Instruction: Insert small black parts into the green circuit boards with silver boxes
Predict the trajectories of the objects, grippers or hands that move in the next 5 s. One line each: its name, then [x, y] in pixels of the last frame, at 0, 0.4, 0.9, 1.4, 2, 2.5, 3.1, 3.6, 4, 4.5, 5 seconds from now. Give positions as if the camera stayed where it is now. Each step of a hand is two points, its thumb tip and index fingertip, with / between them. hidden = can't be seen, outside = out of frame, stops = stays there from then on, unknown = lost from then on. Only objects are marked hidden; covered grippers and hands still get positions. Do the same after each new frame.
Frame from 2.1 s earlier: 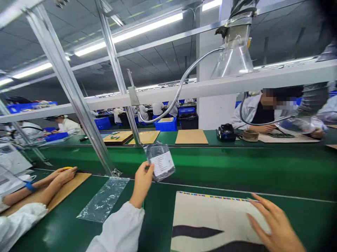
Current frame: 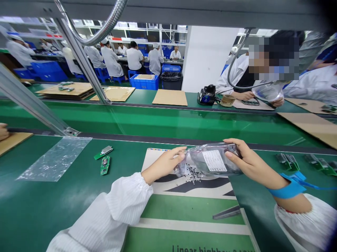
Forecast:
gray antistatic bag with white label: [212, 160] [219, 161] [220, 161] [216, 164] [215, 163] [213, 162] [213, 163] [215, 162] [213, 161] [215, 160] [220, 159]
white silica gel packet: hidden hidden hidden hidden [186, 153] [187, 152] [187, 150] [187, 150] [187, 151] [186, 151] [192, 145]
left hand: [186, 156]/[188, 148] [190, 169]/[189, 165] [190, 168]/[189, 163] unknown
right hand: [226, 152]/[222, 142] [233, 154]/[230, 143] [237, 153]/[233, 144] [233, 159]/[229, 147] [231, 157]/[227, 145] [224, 156]/[217, 143] [230, 155]/[224, 143] [230, 155]/[224, 142] [229, 153]/[221, 140] [229, 153]/[223, 141] [237, 150]/[234, 139]

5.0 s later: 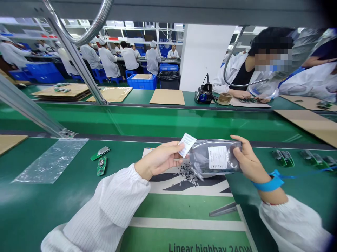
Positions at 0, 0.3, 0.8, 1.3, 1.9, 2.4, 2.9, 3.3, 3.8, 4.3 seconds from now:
gray antistatic bag with white label: [216, 157] [227, 152] [235, 150] [204, 159] [201, 162] [181, 140] [109, 140] [116, 165] [139, 188] [152, 188]
white silica gel packet: [186, 144] [219, 121] [204, 129] [188, 143] [180, 144] [155, 127] [60, 125] [77, 158] [131, 184] [166, 173]
left hand: [186, 144]/[190, 147] [216, 121]/[221, 127] [205, 127]/[210, 130] [191, 142]/[197, 140] [184, 145]/[187, 143] [158, 127]/[160, 132] [64, 123]/[71, 123] [80, 161]/[92, 161] [131, 185]/[130, 184] [129, 188]/[131, 191]
right hand: [231, 147]/[229, 137] [236, 146]/[228, 143] [221, 152]/[218, 145] [198, 163]/[188, 167] [204, 162]/[195, 159] [182, 204]/[181, 204] [179, 220]/[173, 188] [164, 198]/[159, 171] [146, 176]/[138, 184] [181, 169]/[171, 169]

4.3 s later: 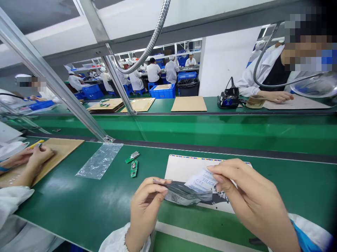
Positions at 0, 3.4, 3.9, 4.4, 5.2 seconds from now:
gray antistatic bag with white label: [185, 194] hidden hidden hidden [110, 132]
green circuit board with silver box: [134, 169] hidden hidden [182, 155] [222, 186]
small black part: hidden hidden hidden [253, 152] [262, 163]
right hand: [219, 178]/[208, 177] [211, 164]/[211, 162] [221, 151]/[220, 151] [251, 152]/[250, 147] [262, 165]/[267, 169]

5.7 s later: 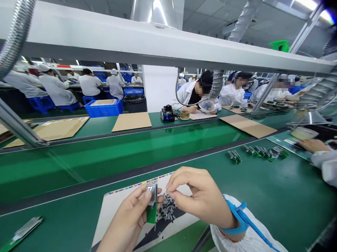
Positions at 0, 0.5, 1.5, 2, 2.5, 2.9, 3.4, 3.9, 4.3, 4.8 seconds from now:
green circuit board with silver box: [152, 202] [148, 214] [141, 240] [138, 242] [137, 242] [132, 246] [135, 243] [130, 238] [184, 167] hidden
green circuit board with silver box: hidden [49, 187] [49, 187] [49, 187] [49, 187] [49, 187] [49, 187] [49, 187] [49, 187] [86, 171]
small black part: [167, 192] [168, 201] [162, 221] [161, 224] [160, 226] hidden hidden hidden hidden hidden
right hand: [172, 190]/[169, 198] [175, 201]/[167, 209] [177, 224]/[166, 234] [168, 217]/[185, 223] [167, 221]/[178, 217] [170, 222]/[170, 208] [166, 220]/[167, 217] [164, 230]/[163, 209] [191, 166]/[191, 166] [203, 169]/[204, 168]

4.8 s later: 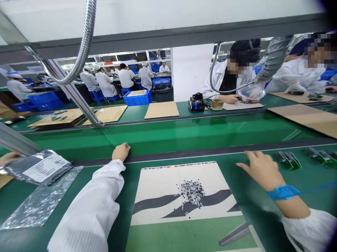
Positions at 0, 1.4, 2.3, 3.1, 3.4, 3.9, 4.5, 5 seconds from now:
green circuit board with silver box: [127, 146] [159, 165] [163, 169] [182, 196] [183, 188] [185, 187] [192, 203] [192, 206]
small black part: hidden hidden [202, 198] [200, 182] [197, 190] [200, 197] [204, 198] [201, 199]
left hand: [132, 145]/[130, 143] [170, 156]/[168, 147] [176, 161]/[174, 151] [195, 189]/[203, 186] [195, 189]/[203, 194] [195, 197]/[205, 201] [213, 217]/[208, 221] [218, 228]/[209, 220]
right hand: [237, 163]/[238, 163] [202, 205]/[203, 211] [208, 196]/[205, 203] [208, 185]/[210, 196] [209, 191]/[211, 202] [213, 198]/[226, 206] [219, 200]/[237, 237] [212, 196]/[225, 225]

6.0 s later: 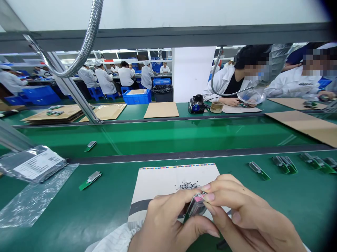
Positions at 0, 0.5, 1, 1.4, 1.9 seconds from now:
left hand: [211, 222]/[210, 208] [220, 230]/[211, 207] [227, 227]/[211, 219] [227, 231]/[213, 208] [227, 234]/[215, 206]
right hand: [217, 200]/[244, 241] [216, 204]/[222, 236] [215, 202]/[245, 244] [217, 206]/[234, 217] [215, 205]/[237, 216]

